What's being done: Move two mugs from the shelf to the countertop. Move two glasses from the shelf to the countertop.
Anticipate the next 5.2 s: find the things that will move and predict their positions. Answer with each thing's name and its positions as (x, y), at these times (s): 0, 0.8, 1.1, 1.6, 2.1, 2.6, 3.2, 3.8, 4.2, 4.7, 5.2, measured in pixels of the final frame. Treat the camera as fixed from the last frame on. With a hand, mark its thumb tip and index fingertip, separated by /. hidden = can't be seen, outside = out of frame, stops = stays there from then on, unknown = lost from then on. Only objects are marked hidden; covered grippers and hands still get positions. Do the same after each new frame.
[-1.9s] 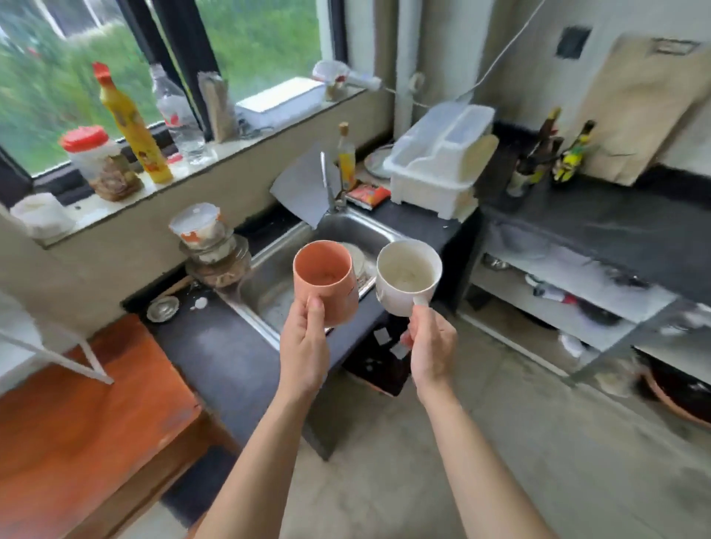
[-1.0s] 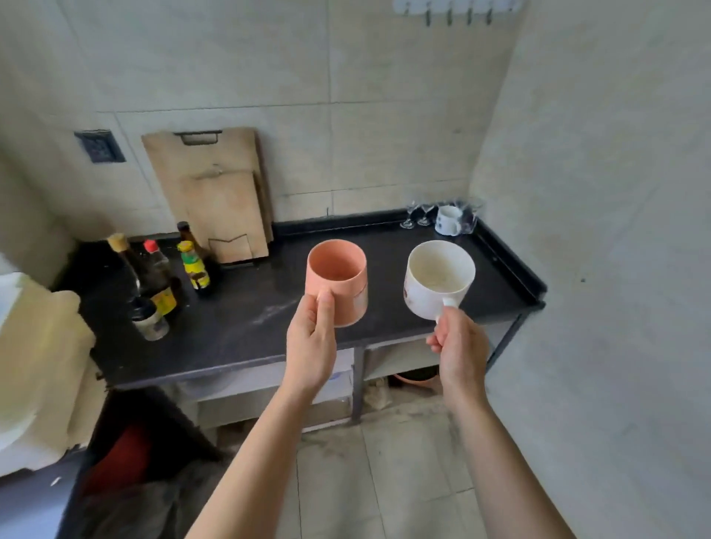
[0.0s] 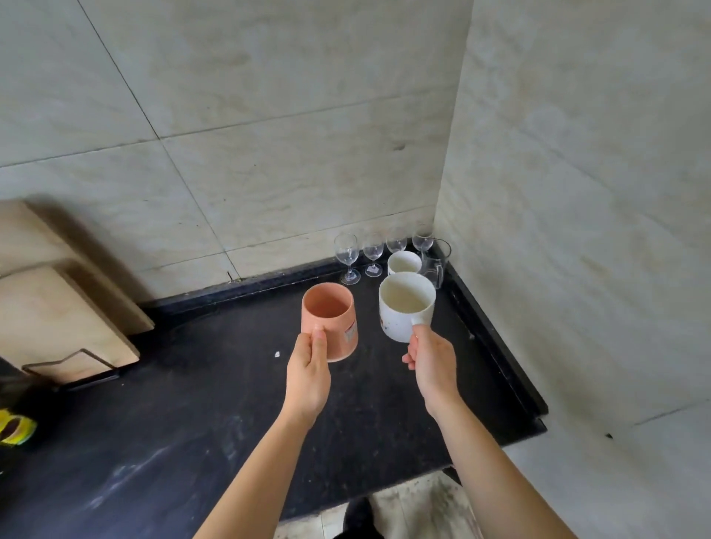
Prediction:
pink ceramic mug: (329, 319) (336, 293) stops
white ceramic mug: (407, 306) (372, 282) stops
left hand: (317, 329)/(330, 343) (332, 297)/(341, 310) (338, 294)/(346, 305) (338, 293)/(337, 306) (228, 187)/(200, 167) unknown
right hand: (416, 326)/(414, 353) (377, 296)/(376, 306) (378, 294)/(376, 304) (385, 281)/(385, 285) (314, 165)/(318, 148) outside unknown

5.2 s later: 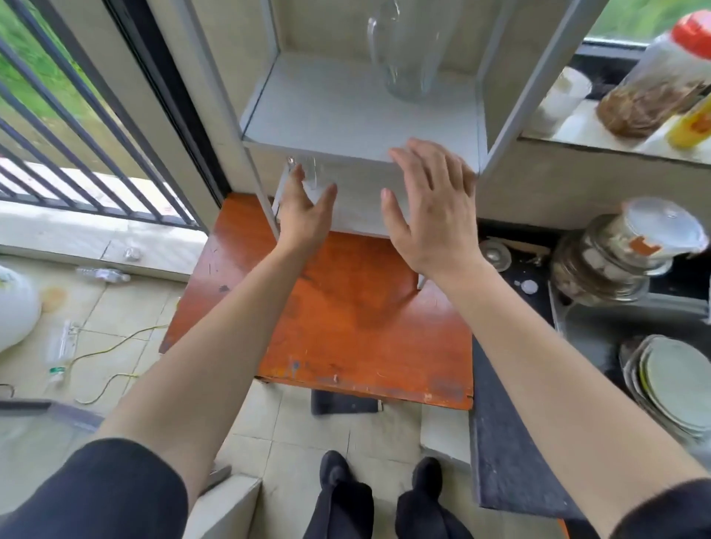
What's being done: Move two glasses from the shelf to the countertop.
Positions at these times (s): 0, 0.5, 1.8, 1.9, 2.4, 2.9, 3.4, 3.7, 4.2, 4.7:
grid-patterned glass mug: (306, 172) (306, 178) (575, 327) (699, 370) hidden hidden hidden hidden hidden hidden
ribbed glass mug: (409, 47) (409, 47) outside outside hidden hidden hidden hidden hidden hidden
left hand: (333, 184)/(300, 164) (311, 196)/(311, 198) (575, 372)/(578, 411) (704, 425)/(685, 463) outside unknown
right hand: (390, 188)/(400, 154) (358, 99)/(383, 44) outside/(706, 489) outside unknown

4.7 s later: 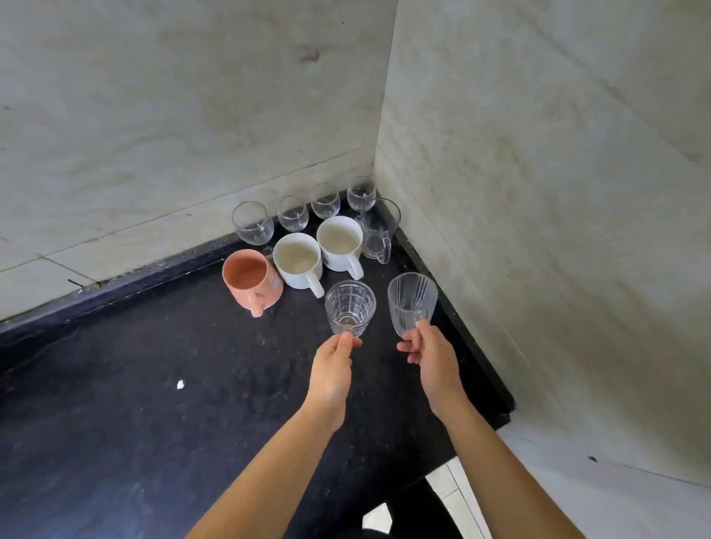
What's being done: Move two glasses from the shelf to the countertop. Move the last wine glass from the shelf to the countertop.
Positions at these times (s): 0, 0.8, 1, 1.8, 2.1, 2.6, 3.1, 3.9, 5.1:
grid-patterned glass mug: (350, 308) (366, 288) stops
ribbed glass mug: (412, 303) (406, 275) (407, 275) (406, 281) stops
left hand: (347, 335)/(363, 344) (372, 310)/(385, 315) (370, 306)/(380, 321) unknown
right hand: (424, 325)/(412, 349) (412, 300)/(402, 310) (415, 297)/(408, 308) outside unknown

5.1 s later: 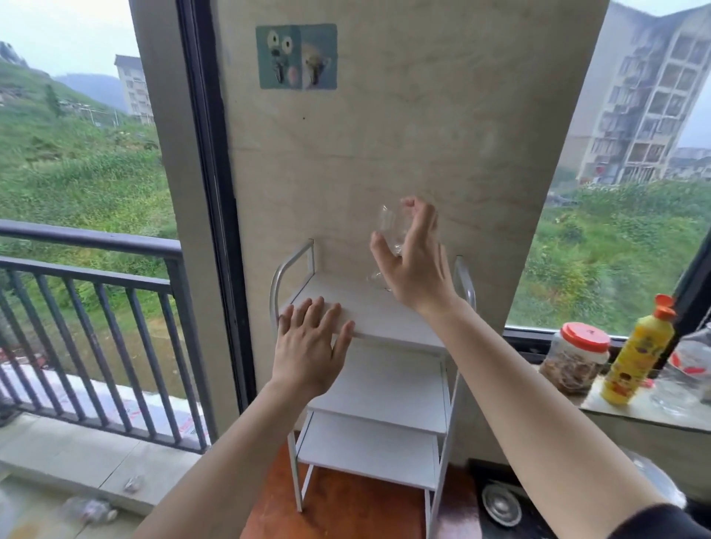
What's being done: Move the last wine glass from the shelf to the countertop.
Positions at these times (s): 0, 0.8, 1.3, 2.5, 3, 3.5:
clear wine glass: (392, 233) outside hidden hidden hidden hidden
left hand: (348, 321)/(334, 307) (689, 438)/(643, 372) unknown
right hand: (375, 234)/(402, 208) outside unknown

